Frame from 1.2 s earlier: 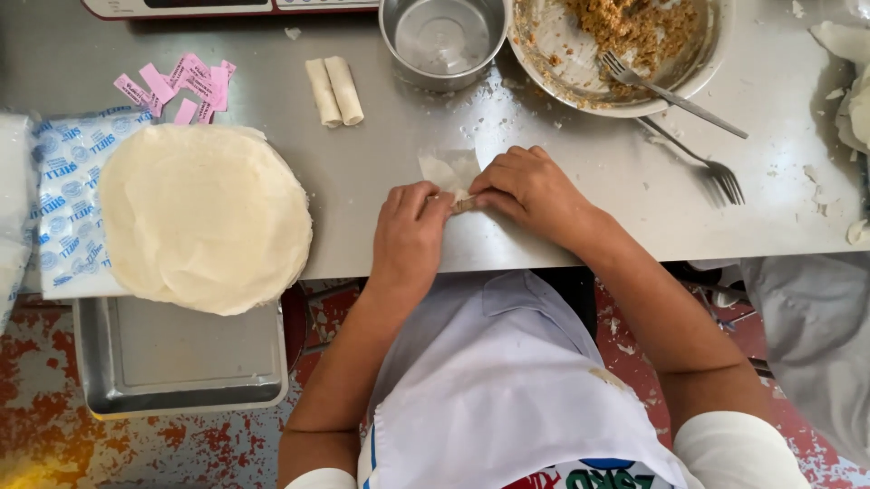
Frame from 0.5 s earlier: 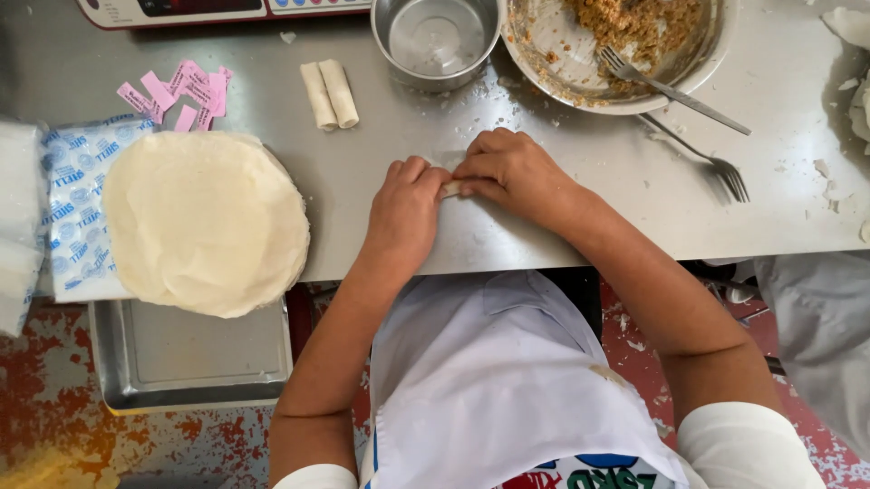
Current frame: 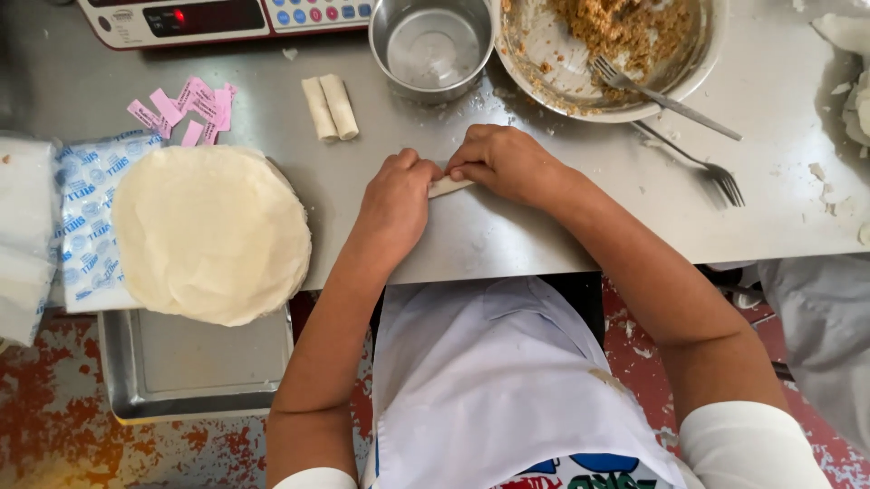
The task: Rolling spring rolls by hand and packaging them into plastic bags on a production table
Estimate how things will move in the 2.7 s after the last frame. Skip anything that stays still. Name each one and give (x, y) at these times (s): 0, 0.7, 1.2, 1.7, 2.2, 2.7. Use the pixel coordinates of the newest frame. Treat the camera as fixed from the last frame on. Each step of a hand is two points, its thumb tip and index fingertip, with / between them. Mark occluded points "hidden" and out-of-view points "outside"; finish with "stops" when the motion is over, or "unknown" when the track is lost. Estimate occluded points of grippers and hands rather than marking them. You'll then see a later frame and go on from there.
spring roll in pale wrapper: (449, 183) (447, 172) (440, 156) (451, 158) (354, 108) (323, 107)
left hand: (427, 180)/(436, 182) (426, 192)/(430, 159) (411, 152)/(419, 149) (447, 158)/(448, 108) (360, 128)/(346, 106) (205, 242)/(162, 242)
right hand: (453, 174)/(455, 173) (457, 184)/(447, 158) (452, 146)/(457, 138) (452, 164)/(454, 148) (518, 221)/(515, 187) (518, 217)/(517, 196)

